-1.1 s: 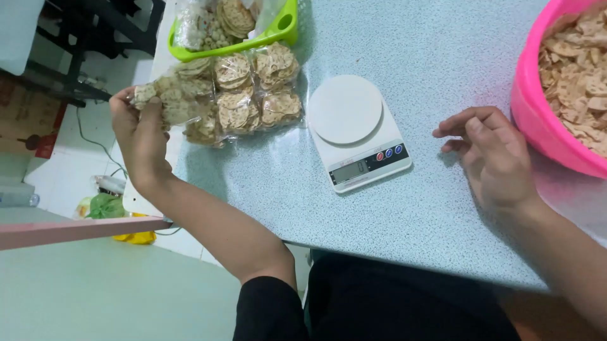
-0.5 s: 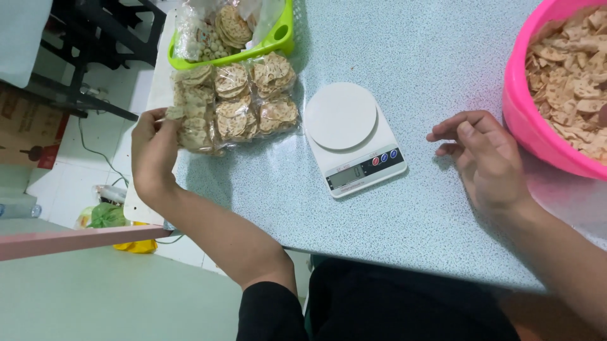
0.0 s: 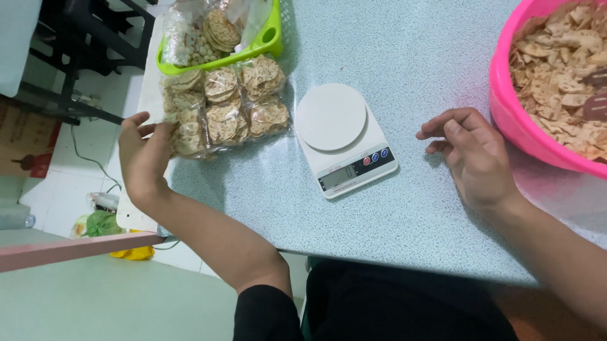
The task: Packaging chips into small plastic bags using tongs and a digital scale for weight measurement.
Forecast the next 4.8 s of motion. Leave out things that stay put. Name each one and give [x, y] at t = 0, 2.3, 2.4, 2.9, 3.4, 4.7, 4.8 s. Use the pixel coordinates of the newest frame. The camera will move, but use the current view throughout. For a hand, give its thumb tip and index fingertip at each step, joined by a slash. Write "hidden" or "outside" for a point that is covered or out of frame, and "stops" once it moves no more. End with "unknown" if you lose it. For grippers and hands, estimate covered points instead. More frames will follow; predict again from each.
small clear plastic bag: hidden [476, 104] [435, 73] [413, 37] [442, 26] [400, 92] [403, 92]
left hand: [166, 124]/[147, 116] [384, 76]/[395, 68] [363, 63]/[364, 57] [402, 92]/[391, 97] [416, 98]/[413, 97] [380, 101]/[387, 82] [382, 103]/[382, 82]

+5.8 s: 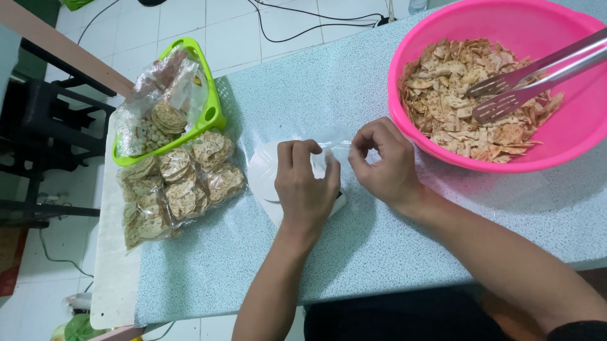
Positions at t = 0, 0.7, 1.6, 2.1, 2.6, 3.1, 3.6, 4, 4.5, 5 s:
small clear plastic bag: [330, 144] [328, 145] [325, 138] [329, 148] [331, 153] [312, 134] [320, 134] [320, 131] [322, 126] [319, 136]
left hand: [317, 155]/[318, 151] [305, 146]/[310, 137] [344, 165]/[317, 154] [336, 157]/[330, 154] [323, 154]/[330, 165] [316, 143]/[320, 146] [311, 143]/[320, 147] [337, 151]/[331, 151] [331, 144]/[329, 142] [326, 144]/[324, 150]
right hand: [354, 143]/[356, 145] [347, 143]/[345, 141] [352, 138]/[364, 144] [350, 143]/[361, 148] [347, 144]/[359, 149] [334, 166]/[340, 146] [343, 150]/[345, 145] [343, 148]/[345, 144] [342, 146]/[346, 141] [339, 153]/[341, 148]

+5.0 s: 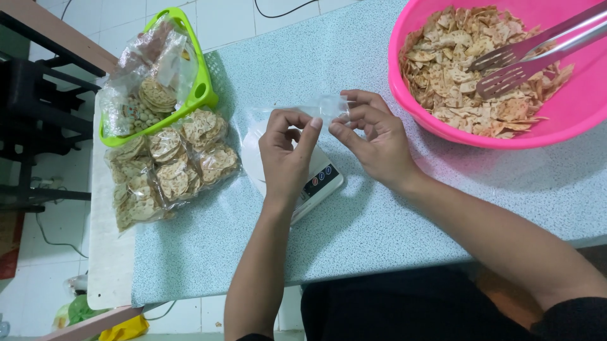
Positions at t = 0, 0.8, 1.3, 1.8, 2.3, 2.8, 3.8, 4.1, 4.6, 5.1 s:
small clear plastic bag: [313, 111] [324, 118] [312, 114] [322, 112] [323, 112] [324, 113] [321, 101] [323, 101] [322, 99] [320, 106]
left hand: [319, 118]/[318, 125] [321, 126]/[316, 129] [332, 132]/[301, 119] [310, 128]/[312, 138] [322, 136]/[329, 156] [308, 125]/[312, 136] [304, 128]/[316, 135] [306, 129]/[312, 133] [301, 127]/[313, 138] [310, 126]/[313, 147]
right hand: [334, 128]/[336, 124] [346, 120]/[331, 108] [334, 131]/[334, 106] [333, 129]/[340, 126] [345, 117]/[365, 124] [347, 126]/[355, 133] [351, 110]/[360, 122] [345, 118]/[355, 115] [348, 115]/[357, 129] [331, 133]/[349, 125]

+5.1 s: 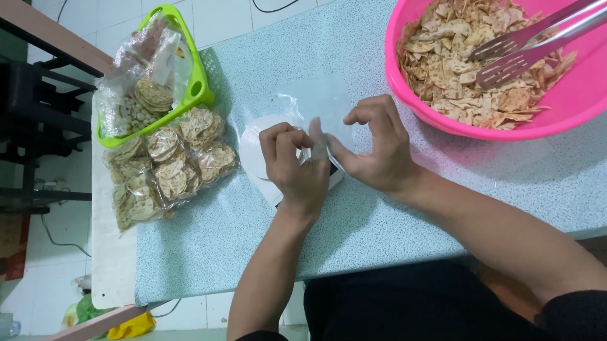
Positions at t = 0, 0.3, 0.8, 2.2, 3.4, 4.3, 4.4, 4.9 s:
small clear plastic bag: [318, 102] [316, 103] [311, 112] [305, 121] [314, 128] [323, 132] [326, 131] [349, 129]
metal tongs: [544, 39] [544, 39] [544, 39] hidden [579, 24] [572, 38] [576, 32] [567, 47]
left hand: [307, 123]/[311, 144] [300, 122]/[311, 138] [262, 111]/[272, 91] [280, 122]/[283, 124] [289, 122]/[290, 127] [302, 127]/[301, 119] [312, 127]/[307, 113] [339, 140]/[321, 130]
right hand: [329, 129]/[347, 121] [344, 111]/[353, 125] [346, 108]/[350, 109] unknown

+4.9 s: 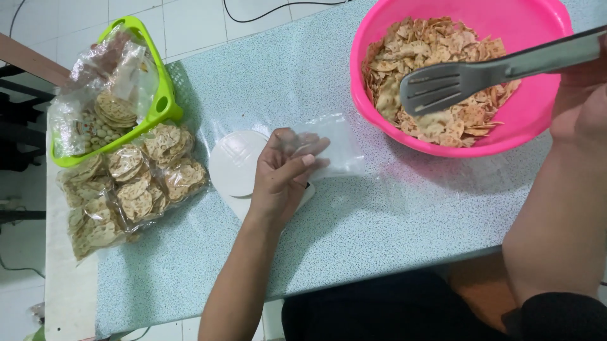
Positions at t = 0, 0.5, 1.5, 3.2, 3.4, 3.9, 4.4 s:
small clear plastic bag: [321, 146] [347, 165] [363, 176] [339, 144] [339, 145] [347, 146] [345, 145]
metal tongs: [517, 66] [499, 100] [476, 96] [490, 85] stops
small clump of chips: [391, 99] [375, 162] [351, 161] [331, 147] [330, 148] [337, 150] [334, 150]
loose chip piece: [432, 123] [423, 174] [396, 274] [396, 274] [396, 274] [403, 273] hidden
left hand: [311, 156]/[293, 147] [341, 175]/[323, 152] [355, 179]/[344, 153] [324, 149]/[326, 142] [324, 151]/[321, 142] [331, 154]/[328, 146] [329, 153]/[325, 145]
right hand: outside/[570, 28] [553, 52]/[579, 22] [491, 72]/[539, 39] [540, 196]/[536, 184] [444, 324]/[460, 311] [409, 280]/[404, 271] [421, 283]/[413, 273]

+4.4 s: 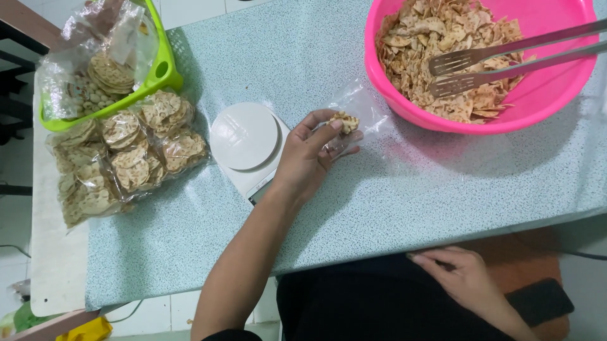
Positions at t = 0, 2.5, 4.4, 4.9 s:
small clear plastic bag: [357, 117] [283, 102] [358, 157] [361, 161]
metal tongs: [522, 57] [447, 93] hidden hidden
small clump of chips: [345, 123] [304, 153] [355, 145] hidden
left hand: [341, 125]/[336, 117] [284, 108]/[281, 107] [349, 165]/[358, 137] [367, 186]/[378, 159]
right hand: [420, 265]/[412, 256] [511, 68]/[522, 24] unknown

